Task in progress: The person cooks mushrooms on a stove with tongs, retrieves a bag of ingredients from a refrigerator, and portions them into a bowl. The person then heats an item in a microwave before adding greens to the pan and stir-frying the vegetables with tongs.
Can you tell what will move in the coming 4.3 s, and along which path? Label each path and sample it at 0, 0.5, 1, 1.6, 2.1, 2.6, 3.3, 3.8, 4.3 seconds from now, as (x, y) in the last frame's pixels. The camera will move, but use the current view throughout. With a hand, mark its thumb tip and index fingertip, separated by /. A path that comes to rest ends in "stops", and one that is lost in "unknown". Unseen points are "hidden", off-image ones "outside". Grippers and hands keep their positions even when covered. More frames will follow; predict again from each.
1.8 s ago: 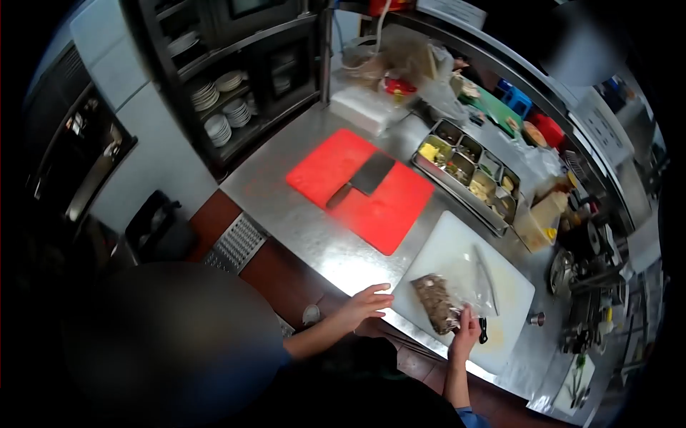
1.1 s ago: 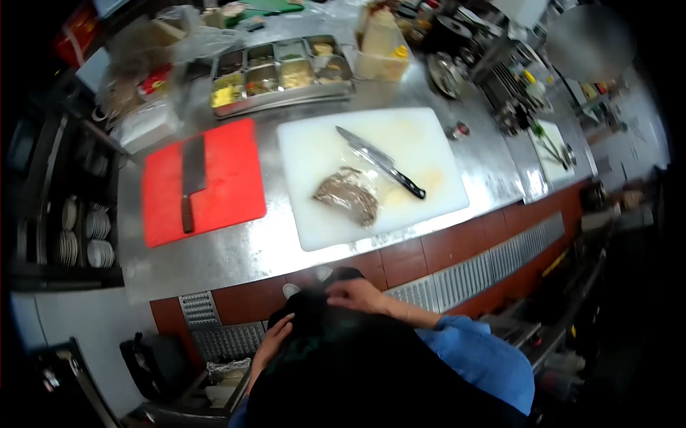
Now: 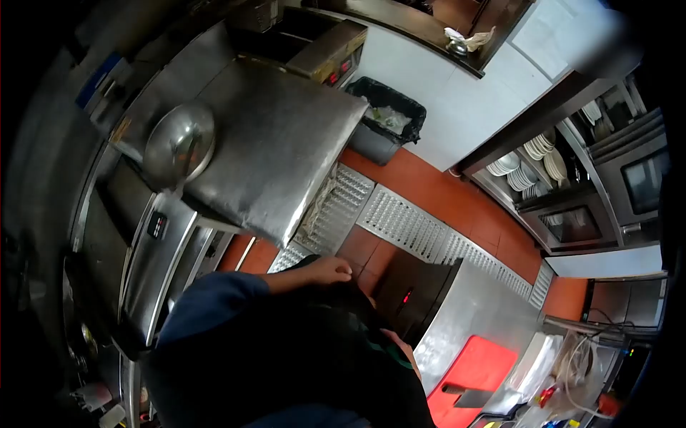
small white bowl: hidden hidden hidden hidden hidden hidden (540, 261) (442, 301) (389, 391)
left hand: (346, 280)/(346, 274) (413, 220)/(411, 220) (475, 162)/(471, 163) (513, 149)/(509, 149) (517, 134)/(512, 134) (517, 134)/(513, 135) (513, 178)/(509, 184) (484, 286)/(471, 295) (419, 390)/(407, 391)
right hand: (384, 343)/(384, 327) (464, 244)/(467, 233) (512, 187)/(513, 183) (595, 127)/(596, 125) (584, 74)/(586, 76) (583, 71)/(584, 73) (553, 247)/(550, 244) (451, 280)/(452, 285) (396, 390)/(402, 406)

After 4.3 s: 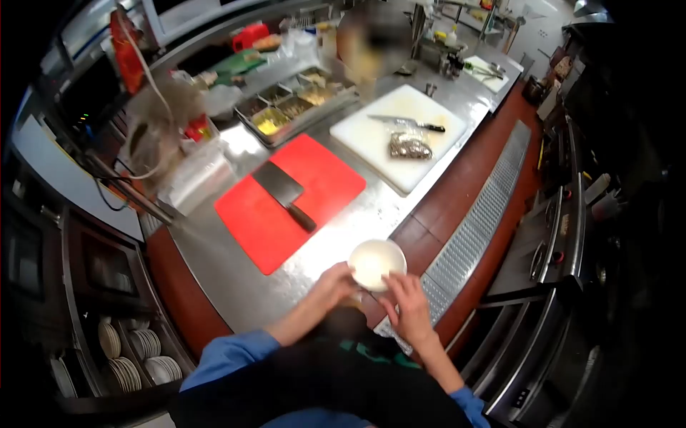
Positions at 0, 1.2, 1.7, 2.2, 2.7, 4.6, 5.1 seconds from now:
small white bowl: (376, 264) (373, 135) stops
white paper order ticket: hidden hidden (67, 68) (76, 101) (210, 57) hidden hidden
left hand: (351, 264)/(360, 261) (282, 249)/(273, 255) (267, 307)/(249, 318) (269, 308)/(252, 317) (264, 309)/(248, 316) (348, 164)/(349, 166) (357, 163)/(359, 164)
right hand: (388, 301)/(389, 282) (269, 32)/(268, 30) (68, 66)/(68, 61) (83, 55)/(79, 86) outside/(221, 44) (317, 57)/(309, 66) (301, 85)/(305, 82)

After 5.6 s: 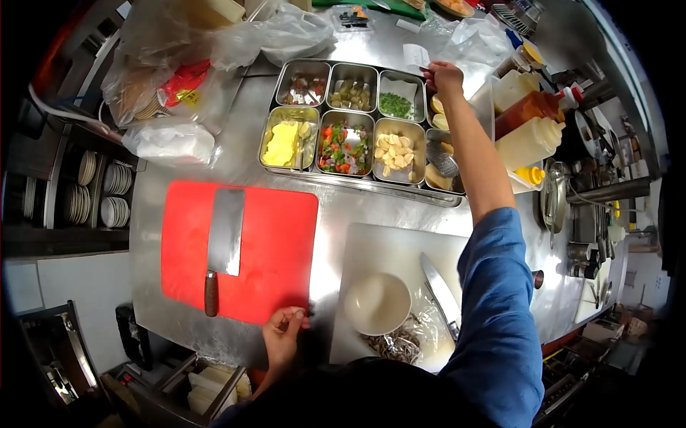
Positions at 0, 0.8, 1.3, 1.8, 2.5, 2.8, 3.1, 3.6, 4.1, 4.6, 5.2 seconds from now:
clear zip bag of shredded meat: (402, 340) (402, 340) (402, 340) (407, 364) (407, 364) (405, 363) stops
small white bowl: (377, 304) (375, 296) (385, 269) stops
black-handled chef's knife: (442, 297) (446, 308) (491, 310) stops
left hand: (298, 313)/(301, 312) (350, 305)/(343, 281) (369, 310)/(360, 298) (416, 347)/(416, 345) (416, 353)/(418, 351) (419, 357)/(418, 353) (416, 358)/(417, 356) (414, 359)/(415, 355) (415, 364)/(417, 362) (416, 365)/(415, 367) (411, 365)/(410, 370)
right hand: (429, 62)/(429, 60) (453, 348)/(464, 336) (461, 334)/(475, 325) (426, 369)/(434, 361) (427, 368)/(432, 362) (421, 364)/(427, 359) (421, 368)/(429, 363) (420, 365)/(426, 359) (421, 372)/(425, 366) (420, 372)/(420, 368) (418, 373)/(416, 369)

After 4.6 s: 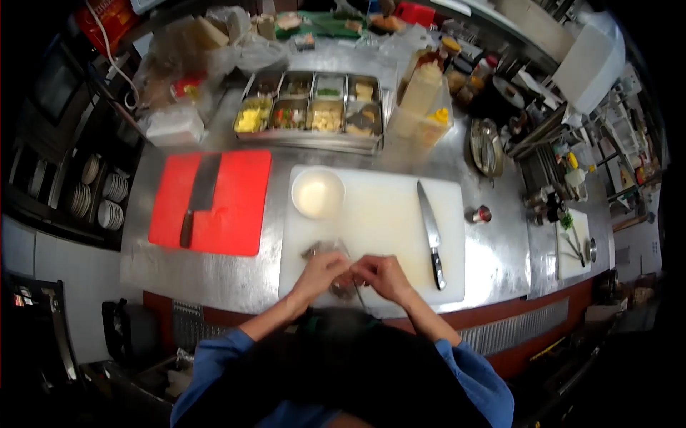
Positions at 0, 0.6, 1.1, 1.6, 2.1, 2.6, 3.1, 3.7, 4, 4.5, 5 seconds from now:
clear zip bag of shredded meat: (339, 274) (336, 271) (336, 272) (333, 269) (339, 266) (336, 259) (335, 269) (323, 248) stops
handful of shredded brown meat: hidden hidden hidden hidden hidden hidden hidden hidden (332, 243) (337, 188) (314, 193)
left hand: (348, 263)/(348, 269) (340, 259)/(342, 268) (341, 258)/(339, 257) (342, 264)/(340, 275) (334, 288)/(328, 299) (341, 281)/(337, 294) (315, 262)/(307, 250) (292, 255)/(288, 242) (313, 259)/(312, 216) (299, 257)/(297, 233) (295, 260)/(297, 245)
right hand: (352, 270)/(355, 271) (349, 268)/(348, 268) (349, 266)/(347, 268) (344, 270)/(346, 272) (384, 240)/(389, 239) (340, 268)/(342, 264) (343, 285)/(328, 259) (333, 257)/(320, 249) (344, 246)/(330, 235) (342, 193)/(337, 179) (314, 193)/(306, 181)

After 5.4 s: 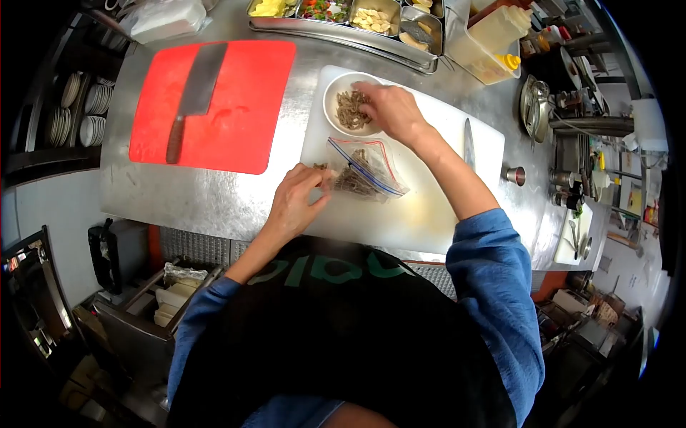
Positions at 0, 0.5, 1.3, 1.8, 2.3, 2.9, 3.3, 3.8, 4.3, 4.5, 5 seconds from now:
clear zip bag of shredded meat: (361, 172) (368, 172) (362, 168) (362, 168) (362, 168) (362, 168) (350, 169) (353, 174) (361, 168) (361, 168) (379, 170)
left hand: (324, 194)/(332, 175) (335, 196)/(335, 176) (253, 146)/(246, 118) unknown
right hand: (362, 104)/(359, 95) (407, 26)/(415, 2) unknown

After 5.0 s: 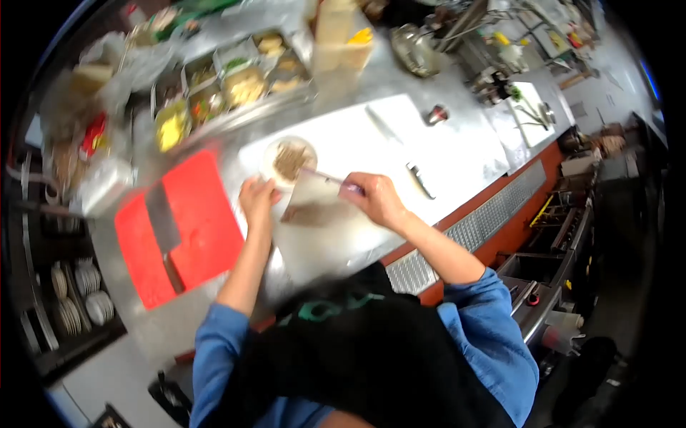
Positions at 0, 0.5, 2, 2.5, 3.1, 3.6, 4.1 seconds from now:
clear zip bag of shredded meat: (318, 199) (377, 181) (506, 204) (432, 210) (397, 207) (404, 207) (395, 218)
left hand: (271, 181)/(261, 177) (373, 174)/(362, 178) (518, 288)/(536, 245) (435, 209)/(423, 182) (404, 209)/(394, 198) (398, 213)/(394, 205) (433, 210)/(432, 207)
right hand: (343, 196)/(345, 191) (407, 183)/(394, 168) (554, 199)/(535, 220) (458, 174)/(453, 174) (427, 183)/(424, 183) (434, 192)/(432, 190) (440, 205)/(441, 203)

